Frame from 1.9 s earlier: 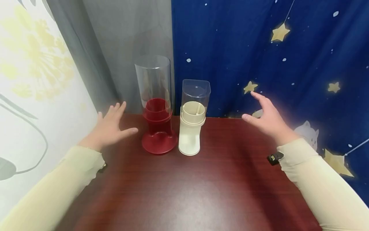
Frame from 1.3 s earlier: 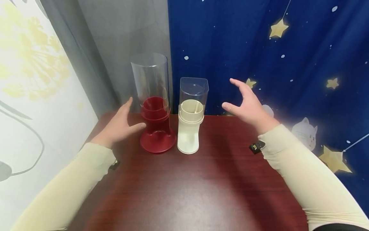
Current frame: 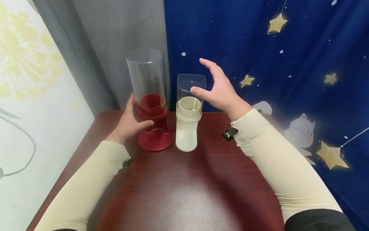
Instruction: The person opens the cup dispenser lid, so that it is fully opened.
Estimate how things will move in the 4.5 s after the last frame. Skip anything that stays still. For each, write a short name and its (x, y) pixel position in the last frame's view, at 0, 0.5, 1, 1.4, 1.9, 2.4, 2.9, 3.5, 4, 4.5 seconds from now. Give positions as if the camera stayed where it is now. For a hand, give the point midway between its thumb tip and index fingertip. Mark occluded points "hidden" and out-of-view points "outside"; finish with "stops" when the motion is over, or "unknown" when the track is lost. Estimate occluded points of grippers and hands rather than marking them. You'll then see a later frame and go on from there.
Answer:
right hand: (191, 73) (172, 66) (163, 59) (154, 53) (142, 53) (140, 57) (142, 58) stops

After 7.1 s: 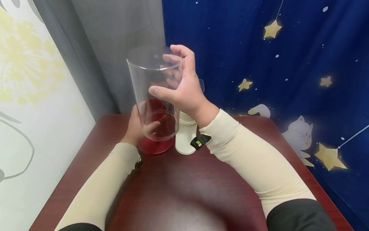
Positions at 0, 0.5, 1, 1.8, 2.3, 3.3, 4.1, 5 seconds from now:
tall round clear dispenser lid: (157, 93) (172, 108) (183, 119) (208, 126) (215, 126) stops
right hand: (159, 68) (176, 83) (188, 98) (211, 111) (219, 113) (218, 116) (217, 117) (220, 101)

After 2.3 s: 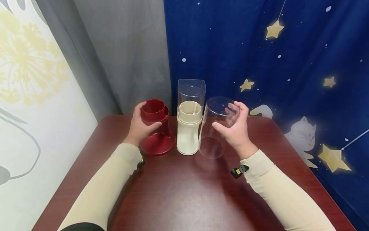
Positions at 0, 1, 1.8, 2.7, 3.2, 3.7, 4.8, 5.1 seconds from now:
right hand: (221, 114) (220, 117) (219, 117) (222, 102) (216, 84) (200, 81) (189, 92) (189, 92)

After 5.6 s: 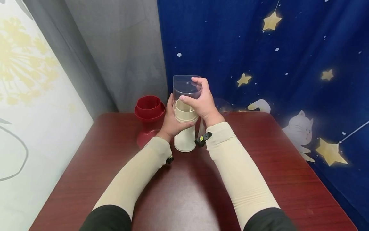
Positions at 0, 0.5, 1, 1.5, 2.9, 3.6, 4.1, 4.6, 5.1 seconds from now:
short D-shaped clear dispenser lid: (187, 98) (187, 98) (186, 97) (186, 98) (186, 97) (187, 95) (193, 83) (200, 81) (203, 85)
right hand: (184, 88) (183, 89) (183, 87) (183, 88) (182, 86) (184, 84) (192, 70) (200, 66) (203, 69)

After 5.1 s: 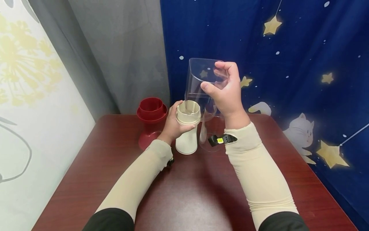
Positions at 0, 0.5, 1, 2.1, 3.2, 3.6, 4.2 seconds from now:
short D-shaped clear dispenser lid: (205, 88) (209, 97) (213, 108) (225, 126) (237, 134) (242, 134) (244, 135)
right hand: (205, 73) (213, 82) (219, 95) (232, 116) (243, 123) (248, 124) (250, 125)

